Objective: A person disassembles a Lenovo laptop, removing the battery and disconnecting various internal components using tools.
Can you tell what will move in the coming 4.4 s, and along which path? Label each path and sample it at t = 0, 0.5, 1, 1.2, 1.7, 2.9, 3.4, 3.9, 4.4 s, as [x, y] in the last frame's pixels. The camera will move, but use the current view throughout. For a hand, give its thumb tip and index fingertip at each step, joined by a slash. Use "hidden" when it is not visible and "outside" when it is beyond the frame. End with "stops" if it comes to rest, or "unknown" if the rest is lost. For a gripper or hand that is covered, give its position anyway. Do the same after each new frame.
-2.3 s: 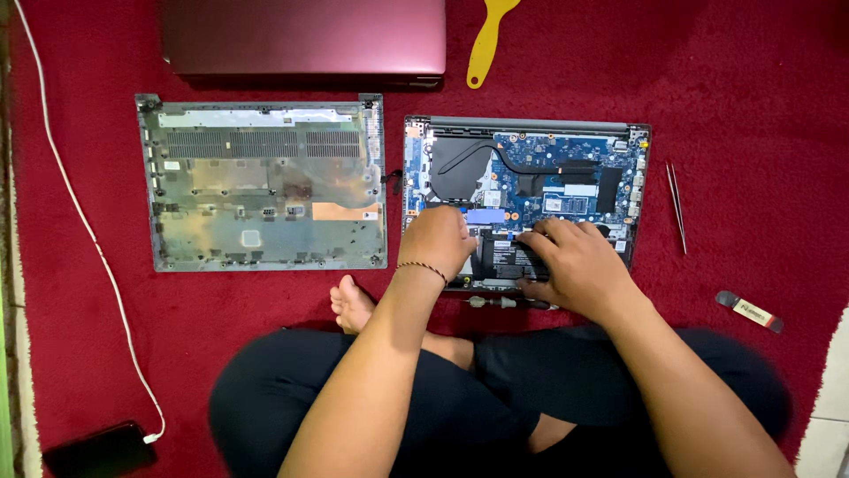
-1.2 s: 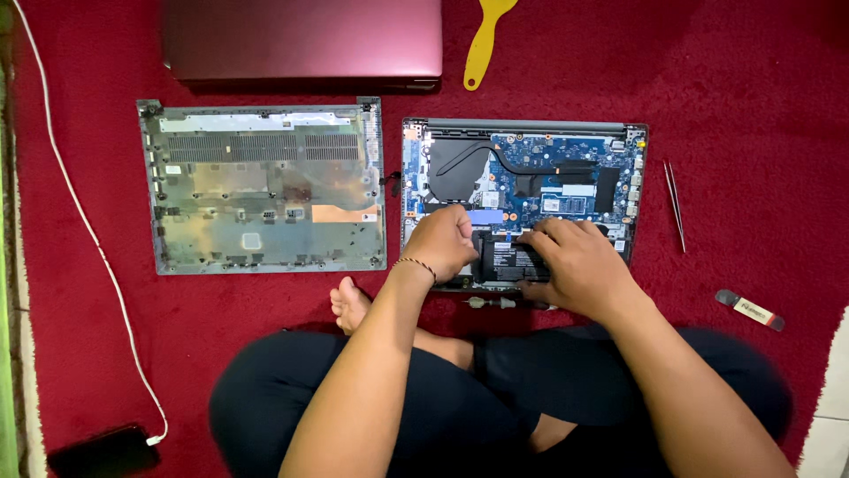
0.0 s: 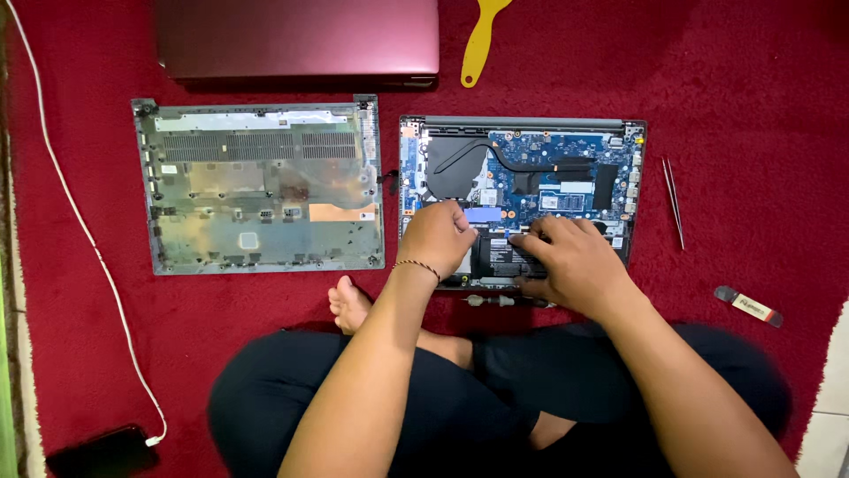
left hand: [468, 234]/[463, 234] [476, 233]/[462, 236] [476, 233]/[461, 236] [478, 234]/[461, 238] [480, 235]/[478, 234] [538, 271]/[543, 234] [521, 278]/[534, 246] [521, 275]/[535, 243] [520, 271]/[531, 246]
right hand: [521, 282]/[521, 243] [522, 280]/[515, 246] [529, 266]/[532, 244] [580, 232]/[579, 218] [562, 239]/[558, 230] [552, 239]/[553, 236] [550, 246]/[555, 248] [548, 239]/[554, 244] [548, 243]/[549, 236]

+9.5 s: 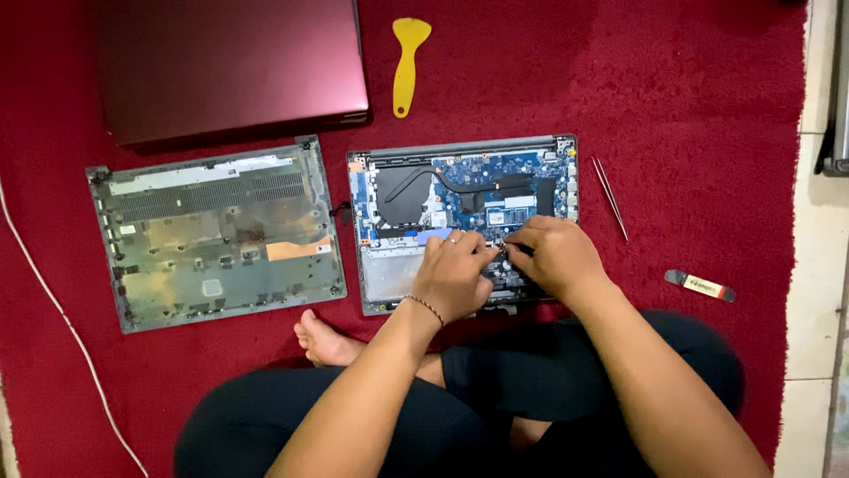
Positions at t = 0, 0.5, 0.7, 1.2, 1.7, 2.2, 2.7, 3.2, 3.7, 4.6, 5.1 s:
left hand: [479, 279]/[490, 263] [479, 270]/[488, 258] [479, 286]/[487, 259] [483, 289]/[491, 254] [500, 291]/[494, 256] [496, 295]/[494, 255] [495, 293]/[495, 252] [496, 294]/[495, 252] [499, 281]/[486, 262] [484, 281]/[487, 260] [485, 279]/[484, 256]
right hand: [506, 248]/[510, 246] [505, 256]/[512, 252] [505, 253]/[513, 252] [517, 263]/[516, 249] [512, 299]/[510, 248] [513, 299]/[511, 254] [513, 300]/[515, 249] [512, 301]/[513, 250] [503, 243]/[510, 241] stops

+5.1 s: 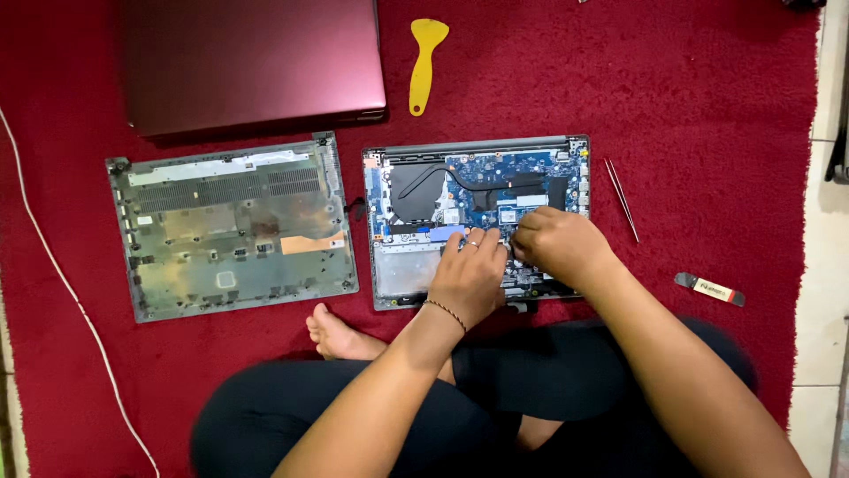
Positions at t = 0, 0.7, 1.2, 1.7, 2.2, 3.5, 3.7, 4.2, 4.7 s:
black and silver precision screwdriver: [520, 308] [520, 308] [520, 308] [520, 308] [520, 308] [520, 308] [520, 308] [485, 320] [542, 321]
left hand: [495, 280]/[495, 256] [479, 289]/[489, 250] [475, 287]/[475, 254] [466, 288]/[470, 255] [446, 276]/[452, 249] [354, 260]/[349, 245] [367, 251]/[366, 233] [398, 258]/[397, 247] [443, 297]/[449, 278]
right hand: [516, 248]/[522, 242] [556, 281]/[553, 247] [551, 291]/[548, 246] [548, 285]/[541, 244] [568, 281]/[556, 245] [610, 234]/[622, 217] [530, 305]/[524, 290] [502, 313]/[495, 305] [538, 299]/[532, 288]

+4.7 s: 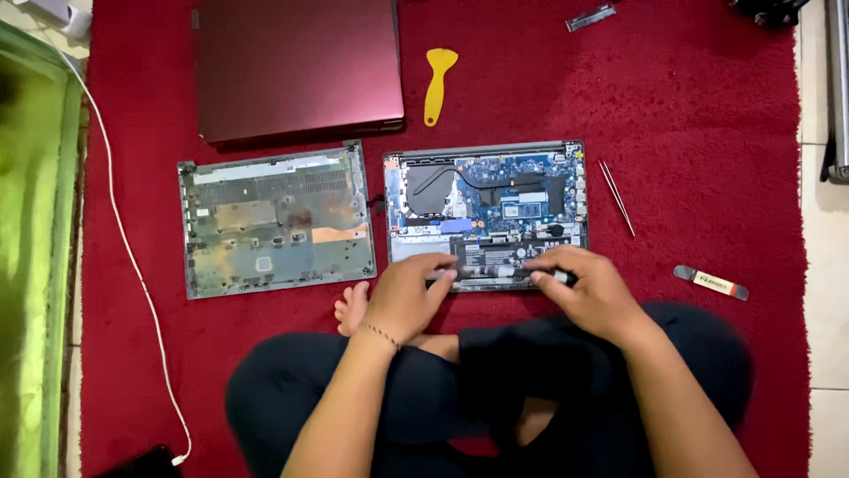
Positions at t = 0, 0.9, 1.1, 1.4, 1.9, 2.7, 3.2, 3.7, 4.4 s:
black and silver precision screwdriver: [525, 274] [516, 250] [516, 250] [515, 253] [529, 249] [547, 237] [546, 240] [549, 238] [557, 230]
left hand: [449, 275]/[455, 261] [463, 257]/[464, 257] [463, 262]/[466, 258] [463, 258]/[465, 259] [455, 246]/[456, 245] [471, 257]/[460, 247] [477, 259]/[466, 248] [474, 260]/[469, 245] [483, 257]/[474, 225]
right hand: [534, 277]/[528, 267] [514, 251]/[516, 244] [515, 254]/[517, 248] [515, 256]/[518, 251] [522, 245]/[531, 244] [554, 239]/[573, 232] [549, 242]/[570, 235] [553, 241]/[574, 235] [562, 234]/[586, 225]

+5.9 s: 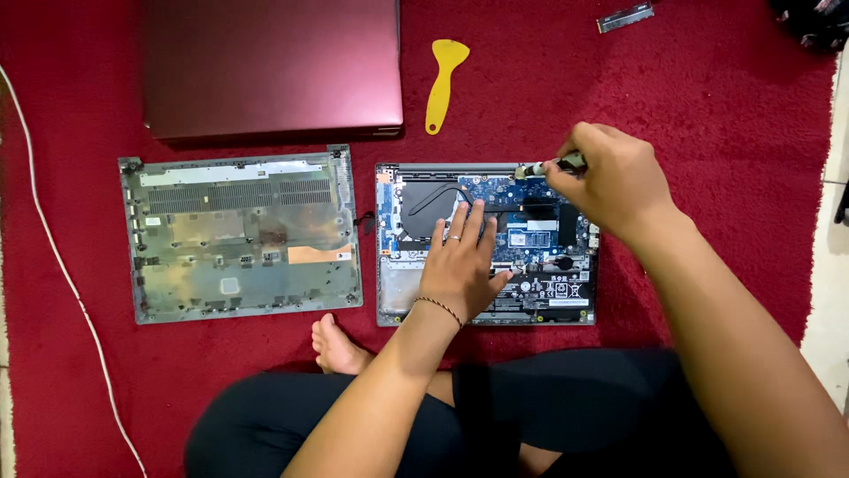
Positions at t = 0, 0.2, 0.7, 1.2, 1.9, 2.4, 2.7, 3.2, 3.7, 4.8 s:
black and silver precision screwdriver: [550, 167] [544, 172] [527, 171] [524, 169] [529, 162] [519, 169] [521, 170] stops
right hand: [554, 169]/[566, 157] [544, 183]/[555, 170] [538, 170]/[554, 158] [529, 161]/[561, 153] [525, 169]/[547, 132] [531, 161]/[551, 144] [537, 153]/[561, 145] [522, 169]/[552, 135] [532, 164]/[553, 136] [534, 165]/[545, 143]

